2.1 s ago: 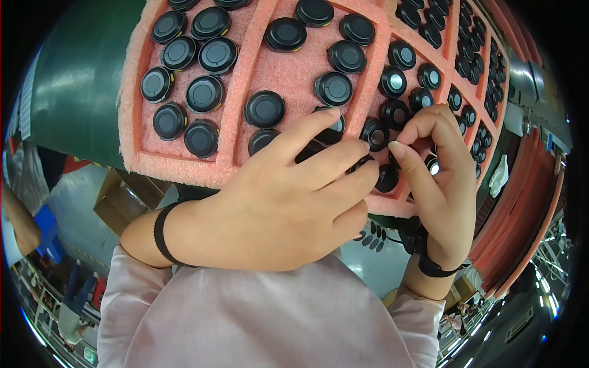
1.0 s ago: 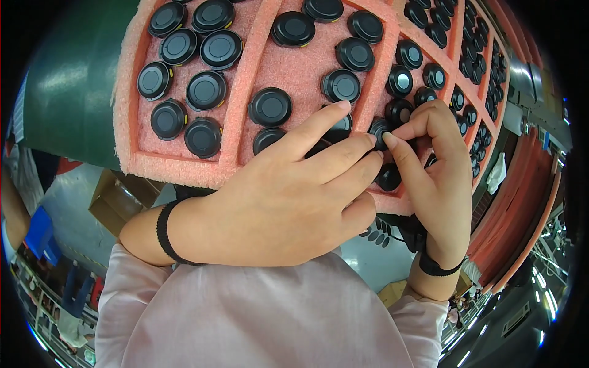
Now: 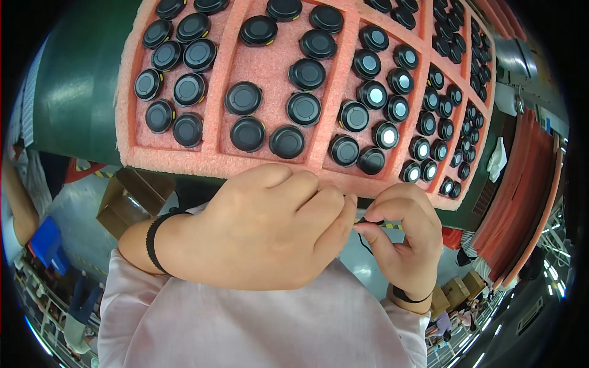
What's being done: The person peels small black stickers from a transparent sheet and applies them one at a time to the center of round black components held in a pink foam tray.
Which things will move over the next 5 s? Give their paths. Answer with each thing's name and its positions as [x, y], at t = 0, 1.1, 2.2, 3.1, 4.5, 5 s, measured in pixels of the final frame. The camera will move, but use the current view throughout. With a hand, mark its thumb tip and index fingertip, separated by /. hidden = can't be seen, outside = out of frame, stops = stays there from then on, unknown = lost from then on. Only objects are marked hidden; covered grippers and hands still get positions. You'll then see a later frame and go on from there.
transparent sticker sheet: [366, 224] [384, 226] [384, 227] [374, 213] [393, 195] [392, 195]
small black round sticker: [363, 222] [390, 139] stops
small black round sticker: hidden hidden hidden [381, 214] [376, 97] [373, 98]
left hand: [322, 236]/[343, 203] [351, 212]/[350, 200] [349, 214]/[347, 200] [332, 236]/[340, 201] [356, 190]/[356, 167] [358, 190]/[357, 166]
right hand: [352, 227]/[373, 216] [397, 148]/[406, 143] [407, 154]/[418, 147] [378, 220]/[393, 213] [392, 109]/[397, 102] [391, 107]/[397, 101]

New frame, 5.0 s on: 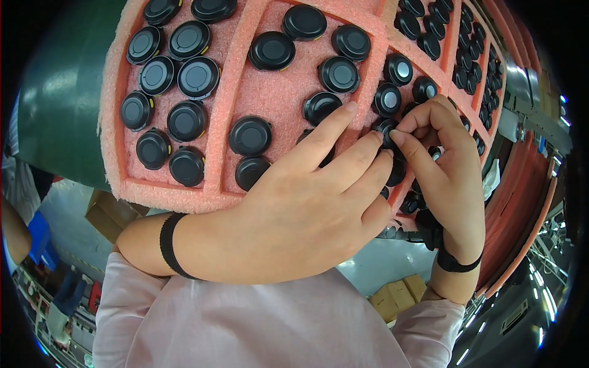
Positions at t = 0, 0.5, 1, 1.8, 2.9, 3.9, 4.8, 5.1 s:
transparent sticker sheet: [391, 229] [393, 231] [399, 231] [388, 226] hidden hidden [392, 243] [363, 259]
small black round sticker: hidden hidden hidden [418, 238] [411, 146] stops
left hand: [360, 222]/[360, 198] [359, 222]/[362, 198] [347, 239]/[358, 219] [341, 230]/[348, 204] [376, 222]/[372, 207] [380, 224]/[378, 200] [348, 237]/[358, 223] [333, 266]/[348, 245]
right hand: [400, 137]/[407, 132] [419, 154]/[429, 147] [388, 249]/[413, 228] [395, 236]/[425, 231] [414, 151]/[419, 148] [416, 150]/[422, 142] [417, 213]/[427, 191] [355, 267]/[371, 243]

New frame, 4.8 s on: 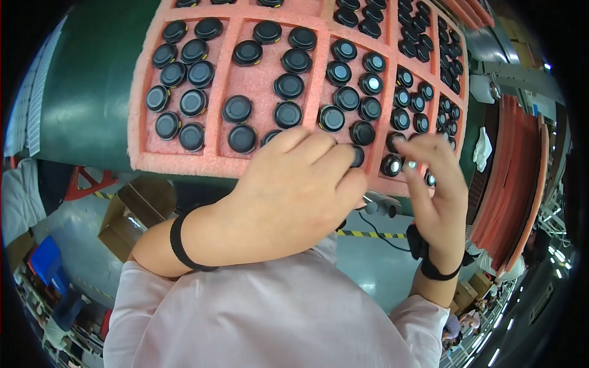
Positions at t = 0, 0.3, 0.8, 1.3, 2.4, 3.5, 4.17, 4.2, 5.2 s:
transparent sticker sheet: [379, 202] [355, 224] [342, 252] [347, 259] hidden [366, 146] [365, 146] [365, 146] [367, 158]
small black round sticker: hidden hidden hidden [340, 256] [404, 185] [349, 90] [347, 90] [348, 90] [341, 84]
left hand: [336, 206]/[340, 185] [326, 234]/[332, 203] [328, 265]/[331, 235] [333, 271]/[331, 246] [322, 210]/[318, 197] [326, 163]/[311, 162] [327, 164]/[313, 160] [327, 164]/[312, 160] [359, 184]/[344, 135]
right hand: [400, 174]/[400, 147] [351, 239]/[359, 206] [352, 261]/[372, 236] [342, 263]/[358, 259] [398, 188]/[417, 178] [364, 94]/[368, 84] [363, 90]/[367, 82] [362, 90]/[367, 82] [384, 163]/[380, 152]

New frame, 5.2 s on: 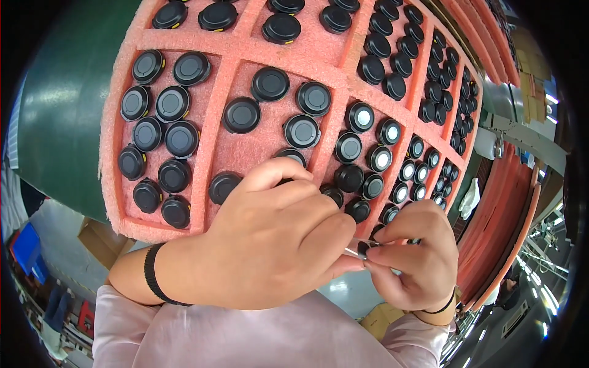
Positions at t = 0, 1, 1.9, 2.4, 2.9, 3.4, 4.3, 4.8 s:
transparent sticker sheet: [360, 249] [364, 246] hidden hidden hidden hidden [383, 248] [373, 239]
small black round sticker: [364, 248] [365, 256] [384, 159] stops
left hand: [347, 269]/[343, 230] [340, 268]/[335, 233] [361, 238]/[356, 224] [359, 233]/[351, 222] [359, 236]/[349, 223] [361, 237]/[357, 223] [349, 276]/[358, 228] [341, 262]/[350, 226]
right hand: [374, 247]/[374, 252] [364, 255]/[382, 249] [392, 165]/[399, 159] [392, 164]/[399, 159] [389, 162]/[396, 159] [405, 172]/[413, 164] [390, 250]/[393, 229] [366, 254]/[378, 242]

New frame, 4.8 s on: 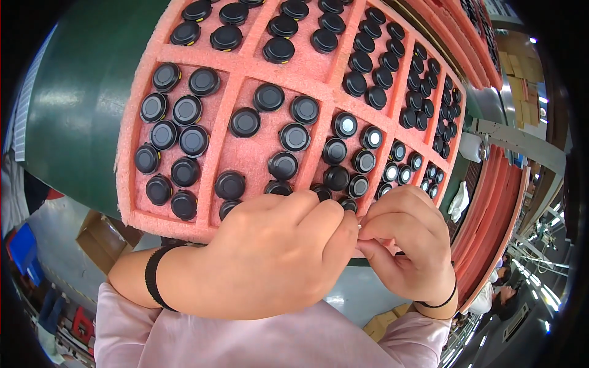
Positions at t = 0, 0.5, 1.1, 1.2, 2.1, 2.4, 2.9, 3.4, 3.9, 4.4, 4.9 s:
transparent sticker sheet: [360, 230] [358, 224] [361, 200] [362, 197] [363, 211] [362, 210] [361, 210] [369, 208] [367, 210] stops
small black round sticker: hidden [364, 232] [371, 209] [374, 163] [349, 127] stops
left hand: [331, 252]/[338, 219] [315, 240]/[330, 201] [318, 220]/[326, 192] [315, 210]/[322, 186] [330, 210]/[316, 201] [329, 207]/[318, 199] [327, 209]/[317, 198] [326, 211]/[327, 192] [329, 225]/[337, 191] [335, 222]/[338, 189] [328, 225]/[333, 198]
right hand: [355, 245]/[363, 231] [362, 235]/[378, 222] [373, 204]/[384, 191] [373, 173]/[383, 164] [358, 128]/[361, 125] [358, 127]/[362, 124] [359, 125]/[364, 123] [366, 218]/[360, 193] [354, 221]/[366, 201] stops

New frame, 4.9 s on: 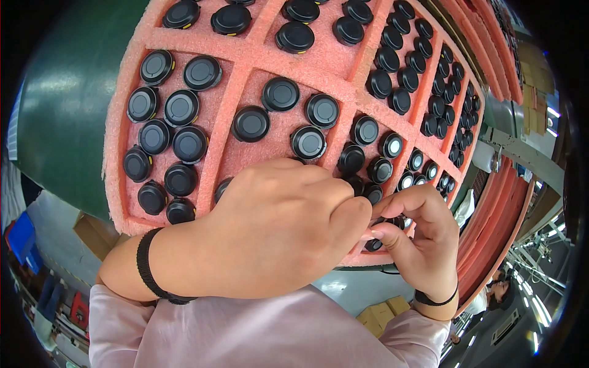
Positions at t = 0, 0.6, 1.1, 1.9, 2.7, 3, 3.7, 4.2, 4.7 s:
transparent sticker sheet: [377, 225] [373, 221] hidden hidden hidden hidden [354, 284] stops
small black round sticker: [377, 224] [384, 211] [398, 148] [394, 146] stops
left hand: [339, 238]/[347, 213] [333, 234]/[343, 206] [361, 285]/[375, 264] [360, 221]/[355, 206] [360, 221]/[357, 204] [359, 232]/[360, 213] [324, 296]/[349, 274] [325, 291]/[342, 275] [332, 295]/[349, 275]
right hand: [365, 231]/[380, 213] [373, 236]/[395, 229] [401, 154]/[406, 150] [398, 150]/[406, 150] [400, 146]/[408, 146] [428, 178]/[435, 173] [345, 284]/[365, 271] [344, 285]/[361, 281] [348, 282]/[359, 284]

